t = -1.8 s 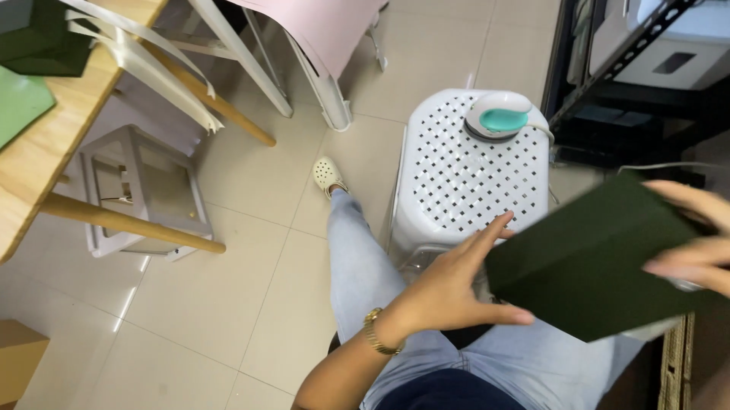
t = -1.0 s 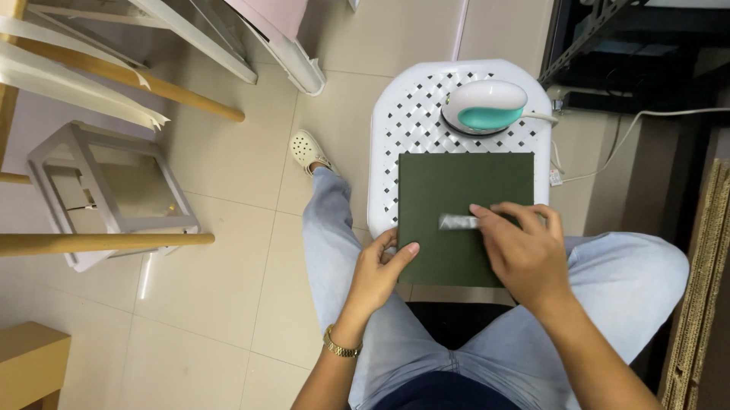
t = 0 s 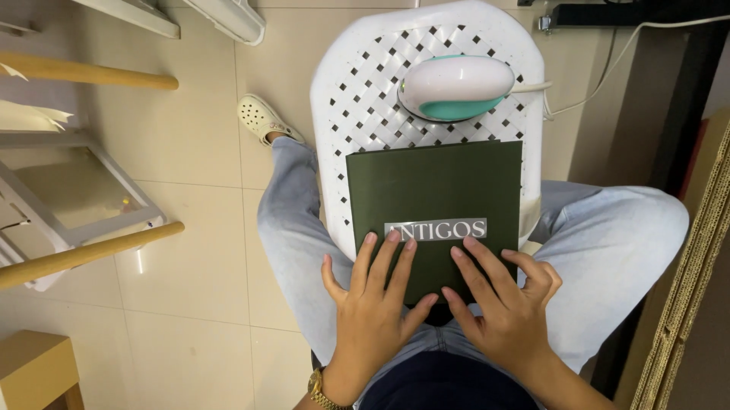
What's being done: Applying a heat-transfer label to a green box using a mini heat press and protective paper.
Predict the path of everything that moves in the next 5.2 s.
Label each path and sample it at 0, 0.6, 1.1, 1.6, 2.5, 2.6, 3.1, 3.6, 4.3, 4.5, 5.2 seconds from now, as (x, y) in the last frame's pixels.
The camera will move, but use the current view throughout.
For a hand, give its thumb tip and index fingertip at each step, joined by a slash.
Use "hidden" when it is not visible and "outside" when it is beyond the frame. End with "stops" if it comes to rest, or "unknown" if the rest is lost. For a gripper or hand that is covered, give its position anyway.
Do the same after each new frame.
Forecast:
cream satin ribbon: (529, 219) (529, 219) (547, 224) (551, 219) (557, 231) (551, 234) (537, 233) (548, 225) (529, 220) stops
right hand: (447, 286)/(456, 252) (534, 258)/(520, 237) (550, 252)/(545, 241) (549, 239)/(561, 210) (555, 252)/(569, 258) (543, 252)/(562, 256) (526, 253)/(543, 255) (562, 242)/(572, 245) (449, 266)/(468, 230) (452, 266)/(467, 230) (463, 266)/(483, 237)

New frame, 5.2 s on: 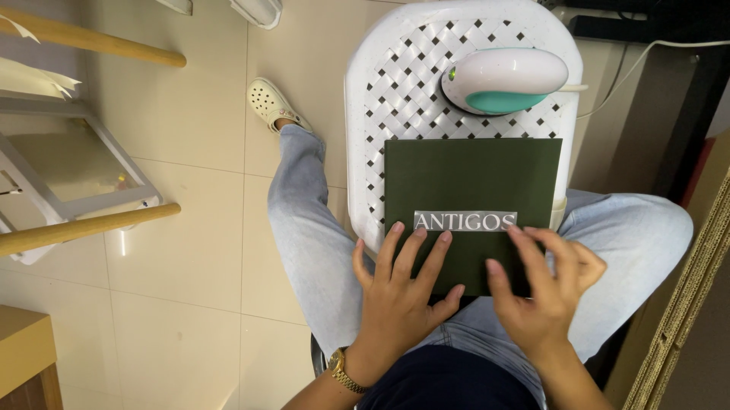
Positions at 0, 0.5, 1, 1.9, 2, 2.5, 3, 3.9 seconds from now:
cream satin ribbon: (559, 213) (559, 213) (559, 213) (606, 275) (571, 280) (398, 244) (389, 217) (405, 216)
left hand: (463, 282)/(447, 237) (462, 289)/(450, 251) (468, 302)/(464, 268) (583, 285)/(593, 255) (534, 274)/(546, 251) (292, 248)/(327, 230) (254, 209)/(288, 203) (199, 247)/(132, 232)
right hand: (491, 257)/(513, 229) (567, 254)/(548, 238) (572, 244)/(552, 230) (517, 334)/(557, 272) (516, 351)/(540, 287) (496, 278)/(520, 243) (478, 271)/(507, 226) (465, 267)/(494, 216)

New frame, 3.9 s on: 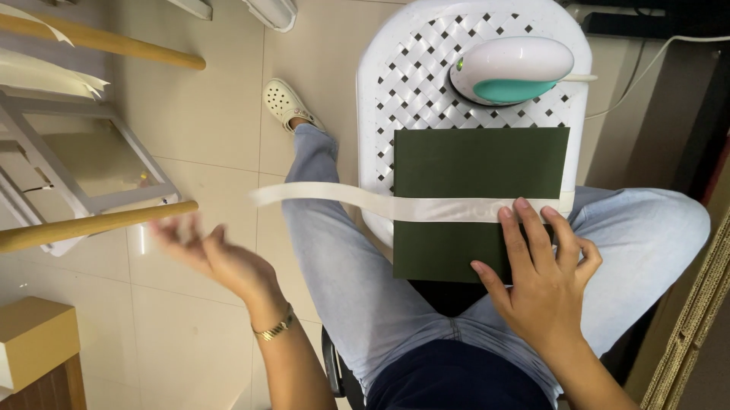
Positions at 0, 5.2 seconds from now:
cream satin ribbon: (416, 208) (455, 193)
left hand: (218, 237)/(158, 221) (464, 229)/(435, 188)

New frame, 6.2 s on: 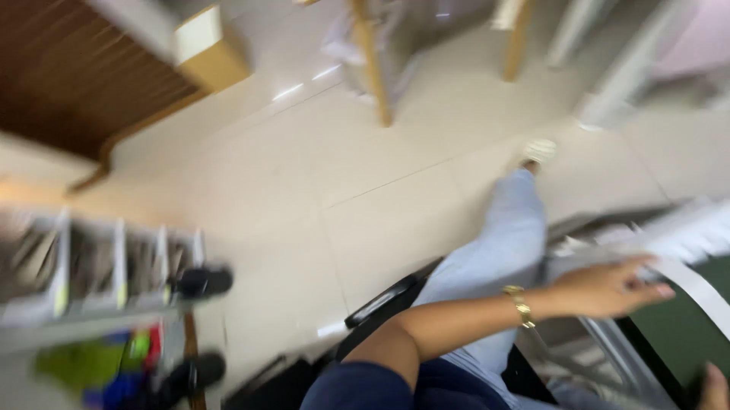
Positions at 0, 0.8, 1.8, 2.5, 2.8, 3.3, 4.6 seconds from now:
dark green box: (687, 336) outside (713, 317) stops
cream satin ribbon: (690, 285) (690, 285) (690, 285) (690, 285) (690, 285) (690, 285) (721, 297)
left hand: (660, 287)/(648, 257) (689, 350)/(729, 323) (656, 338)/(674, 291) (655, 343)/(655, 283) (651, 340)/(651, 283) (643, 338)/(646, 282) (639, 251)/(617, 231)
right hand: (702, 362)/(729, 367) (683, 345)/outside (683, 352)/(729, 349) (681, 353)/(729, 351) (691, 358)/(725, 358) (707, 369)/outside (719, 382)/outside

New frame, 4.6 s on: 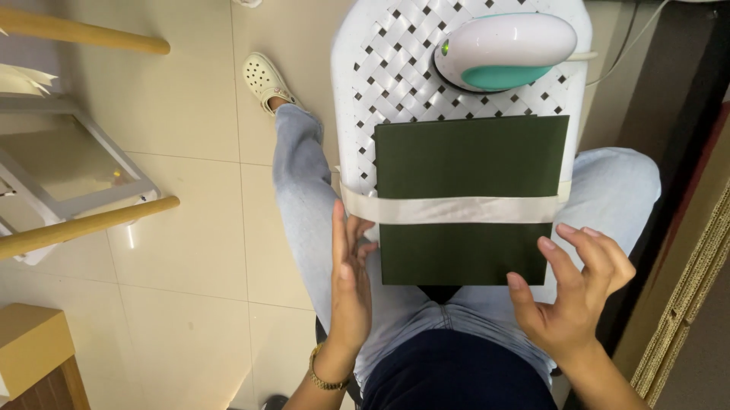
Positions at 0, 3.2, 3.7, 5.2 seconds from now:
cream satin ribbon: (445, 211) outside outside hidden
brown protective paper: hidden outside outside (512, 268)
right hand: (515, 273)/(542, 244) outside outside (660, 231)/(679, 226)

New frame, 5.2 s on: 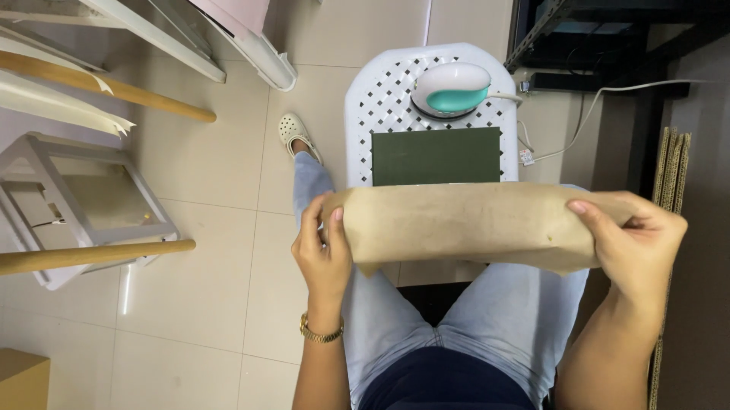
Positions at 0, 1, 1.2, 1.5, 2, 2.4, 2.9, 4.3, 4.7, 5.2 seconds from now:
brown protective paper: (468, 225) (459, 211) (459, 211) (460, 214) (455, 206) stops
white and teal mini heat press: (452, 89) (452, 89) (452, 89) (452, 89) (452, 89) (452, 89) (452, 89) (457, 188) (459, 188) (493, 189)
left hand: (334, 212)/(330, 199) (381, 190)/(359, 175) (392, 197)/(359, 174) (383, 197)/(389, 178) (414, 205)/(411, 188) (417, 207)/(413, 187) (417, 218)/(406, 182) stops
right hand: (572, 202)/(584, 198) (548, 166)/(555, 165) (546, 167)/(553, 166) (545, 167)/(552, 164) (547, 175)/(577, 143) (433, 247)/(442, 194) (454, 159)/(458, 116) (450, 209)/(458, 176) (454, 209)/(459, 176) (490, 208)/(494, 179)

